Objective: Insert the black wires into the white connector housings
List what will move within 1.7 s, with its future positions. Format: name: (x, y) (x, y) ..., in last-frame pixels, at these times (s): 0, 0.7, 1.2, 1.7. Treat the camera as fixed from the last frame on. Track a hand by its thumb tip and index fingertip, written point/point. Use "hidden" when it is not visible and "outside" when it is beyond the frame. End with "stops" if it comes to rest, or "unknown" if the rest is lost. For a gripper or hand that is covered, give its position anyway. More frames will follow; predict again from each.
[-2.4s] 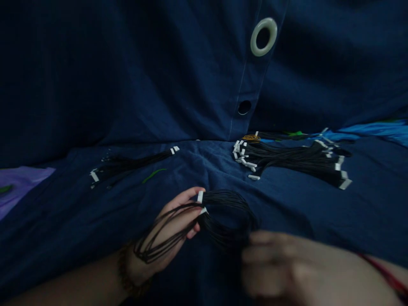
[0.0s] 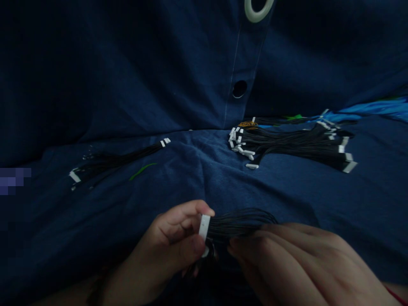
black wire harness with white connectors: (239, 221) (239, 219) (238, 225) (211, 250)
left hand: (209, 236)/(214, 215) (214, 242)/(218, 218) (146, 205)/(150, 227) unknown
right hand: (249, 248)/(245, 272) (244, 253)/(229, 252) unknown

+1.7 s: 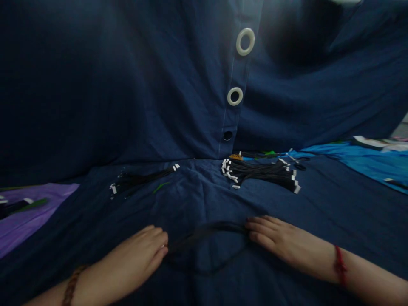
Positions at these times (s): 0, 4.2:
black wire harness with white connectors: (143, 180) (172, 195)
right hand: (273, 253)/(258, 253) (242, 167)/(225, 167)

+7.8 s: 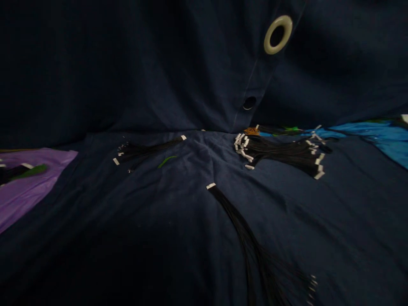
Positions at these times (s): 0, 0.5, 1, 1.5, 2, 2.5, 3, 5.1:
black wire harness with white connectors: (249, 242) (249, 242) (237, 220) (224, 210) (231, 205) (223, 201) (222, 202) (264, 197)

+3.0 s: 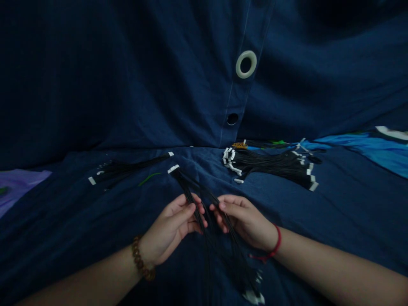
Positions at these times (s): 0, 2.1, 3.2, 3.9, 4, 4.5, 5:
black wire harness with white connectors: (210, 225) (247, 212) (210, 195) (202, 191) (199, 198) (199, 207) (200, 210)
right hand: (217, 203)/(211, 210) (304, 195)/(302, 224) unknown

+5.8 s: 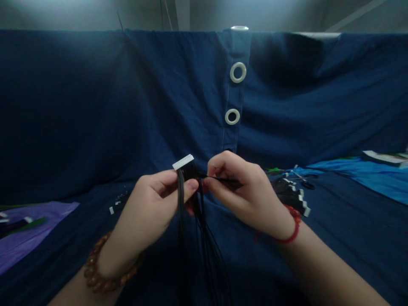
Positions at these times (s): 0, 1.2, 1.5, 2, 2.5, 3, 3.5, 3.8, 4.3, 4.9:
black wire harness with white connectors: (201, 221) (200, 229) (197, 209) (211, 206) (209, 209) (199, 190) (187, 182) (202, 196) (204, 202) (203, 206)
left hand: (199, 183)/(199, 193) (196, 186)/(200, 182) (194, 179)/(193, 182) (202, 187)/(203, 194) (199, 191)/(215, 187) (183, 178)/(187, 169) (166, 167)/(171, 160) (193, 175)/(202, 172) (196, 183)/(201, 187) (197, 191)/(201, 191)
right hand: (210, 183)/(209, 181) (196, 185)/(197, 189) (191, 213)/(192, 196) (208, 180)/(211, 179) (209, 187)/(210, 185) (209, 183)/(213, 190) (212, 175)/(215, 180) (209, 180)/(209, 181) (203, 195)/(206, 188) (198, 197)/(202, 192)

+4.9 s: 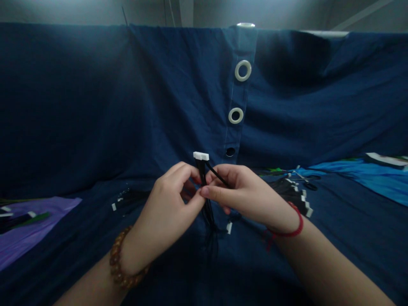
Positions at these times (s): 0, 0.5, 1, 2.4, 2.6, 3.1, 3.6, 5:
black wire harness with white connectors: (209, 204) (221, 200) (216, 211) (202, 152) (208, 150) (227, 232) (216, 266) (232, 244)
left hand: (203, 189)/(207, 189) (210, 197)/(217, 187) (219, 204)/(217, 177) (180, 159)/(183, 168) (190, 169)/(190, 179) (174, 212)/(178, 208) (203, 224)/(212, 224) (191, 221)/(190, 226)
right hand: (204, 195)/(208, 190) (216, 174)/(219, 176) (207, 187)/(212, 184) (235, 172)/(230, 188) (233, 167)/(224, 180) (241, 253)/(242, 267) (215, 277)/(213, 301) unknown

